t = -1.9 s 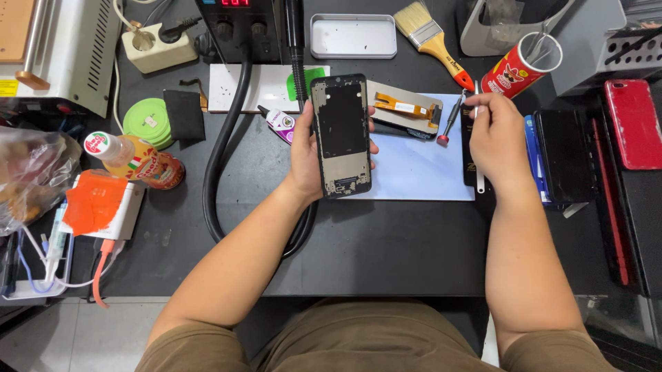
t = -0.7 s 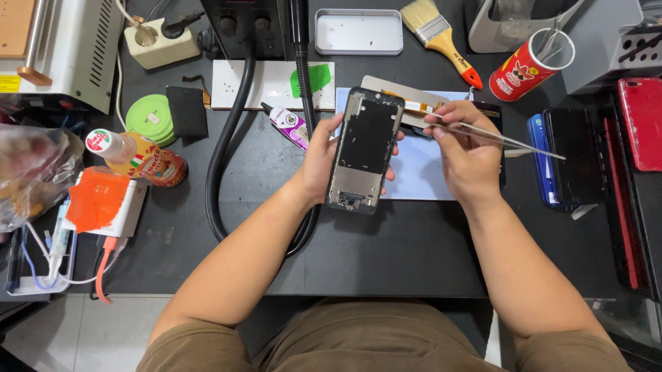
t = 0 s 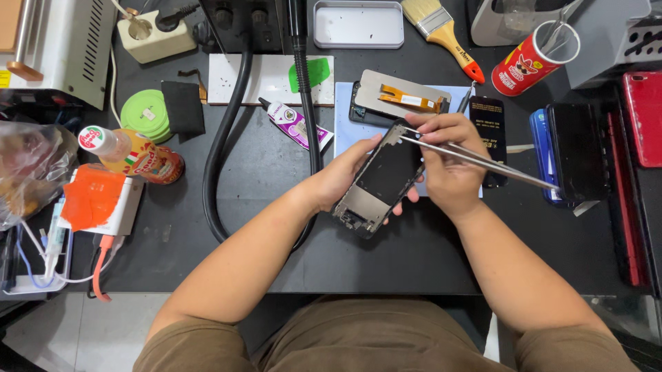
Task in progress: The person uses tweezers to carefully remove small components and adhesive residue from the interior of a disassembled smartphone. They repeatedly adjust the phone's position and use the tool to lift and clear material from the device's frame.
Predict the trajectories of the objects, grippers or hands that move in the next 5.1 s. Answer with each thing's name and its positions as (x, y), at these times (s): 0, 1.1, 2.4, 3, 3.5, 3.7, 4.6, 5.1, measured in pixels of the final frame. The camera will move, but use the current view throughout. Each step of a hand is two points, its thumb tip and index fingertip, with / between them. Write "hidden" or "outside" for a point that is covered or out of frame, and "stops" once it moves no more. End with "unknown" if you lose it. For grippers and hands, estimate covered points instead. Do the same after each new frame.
black smartphone frame: (381, 178) (379, 183) (376, 186) stops
long metal tweezers: (480, 161) (472, 161) (469, 163) (469, 165) (471, 168) (473, 169) (470, 172) (469, 173)
left hand: (376, 134)/(416, 168) (378, 137)/(416, 169) (378, 140)/(415, 177) stops
right hand: (419, 140)/(429, 139) (414, 140)/(421, 139) (409, 143)/(416, 143) (405, 146)/(413, 147) (408, 143)/(416, 145) (406, 144)/(415, 146) (403, 145)/(412, 147) (410, 144)/(419, 145)

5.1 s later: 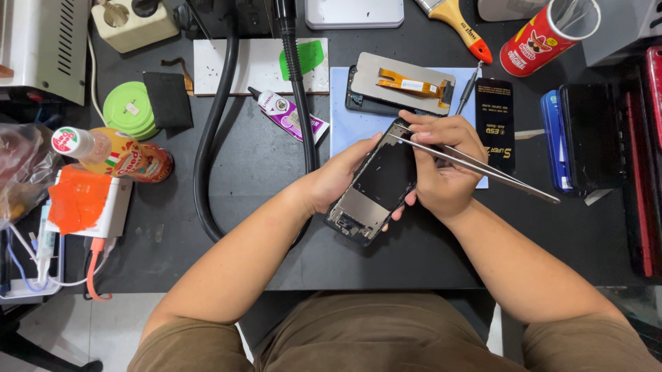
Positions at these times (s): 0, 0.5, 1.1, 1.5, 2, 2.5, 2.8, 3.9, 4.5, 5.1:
black smartphone frame: (372, 183) (373, 184) (373, 184) (373, 184) (372, 185) (373, 185) (372, 186) (374, 187) (381, 189) (397, 175)
long metal tweezers: (477, 167) (477, 168) (481, 173) (477, 171) (477, 172) (481, 173) (481, 177) (481, 177) (544, 167) hidden
left hand: (376, 132)/(416, 174) (377, 132)/(416, 178) (378, 132)/(416, 180) (378, 132)/(418, 179) (378, 133)/(415, 183) (380, 134)/(417, 182) (379, 135)/(416, 184) (379, 138)/(415, 185) (379, 138)/(419, 197) (343, 102)/(401, 149)
right hand: (412, 135)/(422, 136) (409, 135)/(417, 138) (412, 137)/(420, 138) (410, 137)/(418, 139) (406, 145)/(414, 146) (411, 138)/(420, 139) (410, 144)/(418, 145) (414, 140)/(421, 142) (484, 126)/(478, 124) (437, 131)/(442, 139)

